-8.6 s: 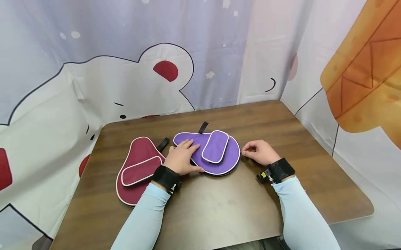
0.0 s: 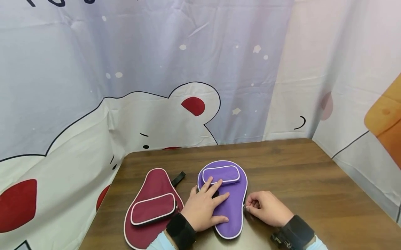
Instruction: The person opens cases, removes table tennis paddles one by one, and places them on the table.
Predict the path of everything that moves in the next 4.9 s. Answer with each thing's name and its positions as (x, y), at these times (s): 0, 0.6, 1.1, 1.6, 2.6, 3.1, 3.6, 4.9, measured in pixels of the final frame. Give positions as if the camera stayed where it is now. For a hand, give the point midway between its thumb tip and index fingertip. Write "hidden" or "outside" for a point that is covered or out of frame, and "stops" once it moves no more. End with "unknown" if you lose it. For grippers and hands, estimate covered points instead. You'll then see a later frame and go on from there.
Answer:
purple paddle case: (224, 194) (223, 193) (218, 189) (217, 188) (215, 184) (214, 183) (215, 184) (194, 198)
left hand: (231, 209) (228, 206) (230, 211) (228, 209) (225, 204) (224, 204) (212, 188) (192, 193)
right hand: (248, 210) (248, 217) (251, 207) (251, 216) (247, 220) (241, 227) (244, 198) (207, 207)

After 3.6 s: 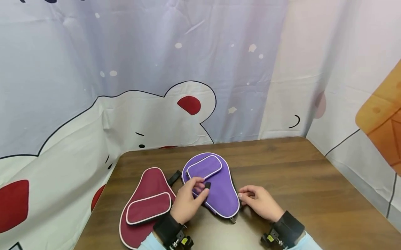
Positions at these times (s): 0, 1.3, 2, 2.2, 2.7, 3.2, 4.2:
purple paddle case: (211, 183) (190, 197) stops
red table tennis paddle: hidden (205, 177) (206, 178) (206, 177) (213, 172) (220, 170) (241, 166)
left hand: (208, 186) (188, 192) (185, 195) stops
right hand: (240, 196) (203, 205) (215, 200) (217, 198) (225, 192) (233, 189) (253, 187)

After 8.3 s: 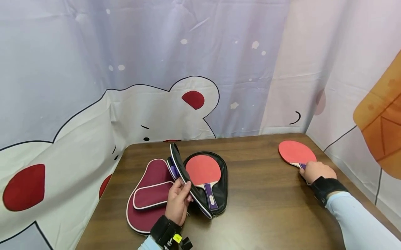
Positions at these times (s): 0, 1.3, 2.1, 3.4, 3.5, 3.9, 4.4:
red table tennis paddle: (204, 174) (204, 174) (203, 175) (216, 166) (217, 166) (223, 164) (231, 163)
right hand: (310, 175) (224, 187) (210, 198) (225, 187) (226, 187) (233, 186) (239, 184)

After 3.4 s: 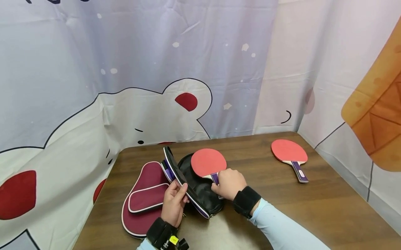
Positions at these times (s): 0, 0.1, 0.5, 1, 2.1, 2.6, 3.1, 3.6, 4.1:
red table tennis paddle: (210, 166) (211, 166) (218, 164) (225, 162) (235, 160) stops
right hand: (220, 187) (221, 187) (227, 185) (234, 183) (244, 180) (245, 180) (244, 181) (231, 182) (194, 202)

